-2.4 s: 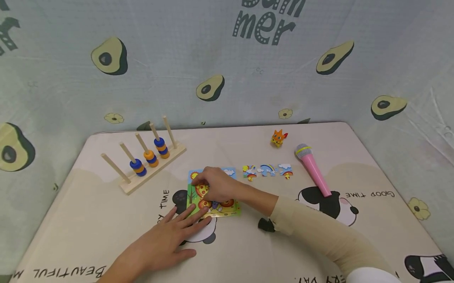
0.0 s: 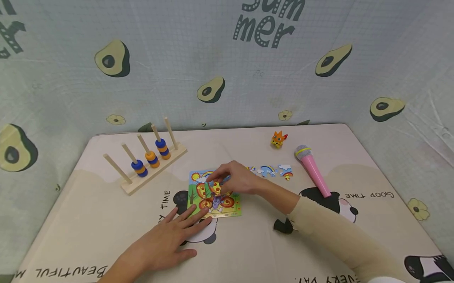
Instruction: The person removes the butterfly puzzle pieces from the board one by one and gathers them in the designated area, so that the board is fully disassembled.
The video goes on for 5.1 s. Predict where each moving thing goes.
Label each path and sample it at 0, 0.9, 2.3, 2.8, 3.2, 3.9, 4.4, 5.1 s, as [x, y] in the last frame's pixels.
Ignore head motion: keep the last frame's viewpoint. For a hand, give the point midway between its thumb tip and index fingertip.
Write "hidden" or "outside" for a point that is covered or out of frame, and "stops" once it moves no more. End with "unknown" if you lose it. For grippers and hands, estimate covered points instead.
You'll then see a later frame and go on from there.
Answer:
puzzle piece with yellow wing and green leaves: [212, 189] [241, 185] [253, 189] [253, 190] [253, 190] hidden hidden hidden
right hand: [212, 187] [238, 184] [251, 188] [252, 191] [252, 191] [234, 189] [214, 189] [209, 188]

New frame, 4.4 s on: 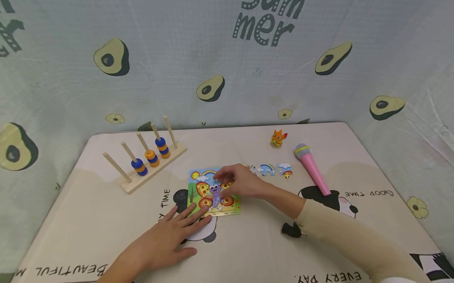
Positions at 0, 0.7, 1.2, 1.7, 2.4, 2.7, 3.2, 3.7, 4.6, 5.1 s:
puzzle piece with purple butterfly face: [215, 189] [215, 189] [215, 189] [214, 189] [215, 188] [215, 188] [216, 187] [224, 185] [251, 181] [264, 183]
right hand: [214, 188] [209, 187] [209, 189] [210, 189] [209, 189] [209, 189] [211, 188] [221, 184] [247, 180] [261, 181]

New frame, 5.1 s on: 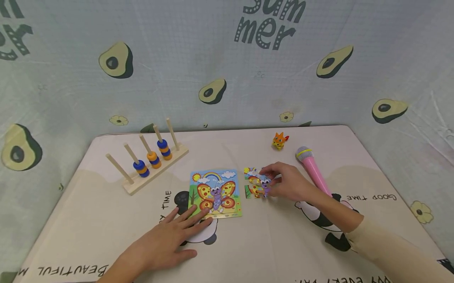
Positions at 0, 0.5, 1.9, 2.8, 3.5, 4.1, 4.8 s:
puzzle piece with purple butterfly face: [265, 186] [273, 190] [273, 191] hidden [272, 188] stops
right hand: [262, 183] [269, 187] [269, 188] [241, 187] [224, 190] [221, 192] [221, 192]

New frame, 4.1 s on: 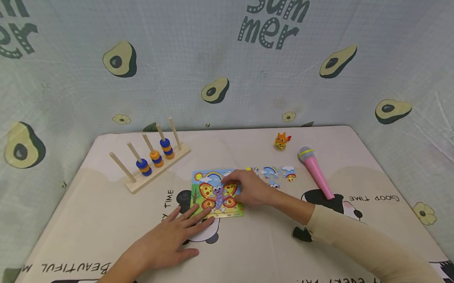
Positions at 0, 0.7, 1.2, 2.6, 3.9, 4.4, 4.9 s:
puzzle piece with yellow spotted wing: [231, 189] [232, 189] [231, 189] [234, 187] [266, 184] [282, 185] [292, 191]
right hand: [223, 192] [223, 192] [224, 192] [229, 192] [260, 185] [276, 186] [286, 187]

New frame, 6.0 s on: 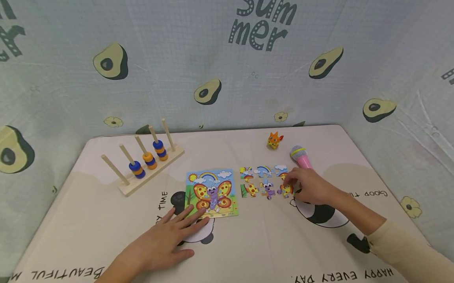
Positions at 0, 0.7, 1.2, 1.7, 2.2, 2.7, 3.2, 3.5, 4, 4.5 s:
right hand: [287, 191] [285, 189] [282, 189] [252, 196] [216, 202] [196, 205] [194, 206] stops

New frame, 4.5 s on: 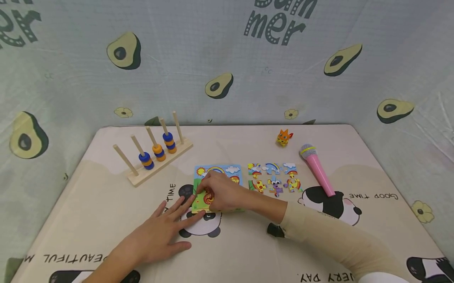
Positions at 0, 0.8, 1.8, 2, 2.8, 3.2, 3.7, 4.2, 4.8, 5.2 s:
green corner puzzle piece with orange wing: [204, 200] [207, 198] [242, 198] [247, 199] [258, 204] [258, 204] [258, 204] [258, 204] hidden hidden
right hand: [201, 203] [208, 200] [239, 199] [244, 200] [255, 206] [255, 206] [255, 206] [254, 205] [231, 201] [217, 201]

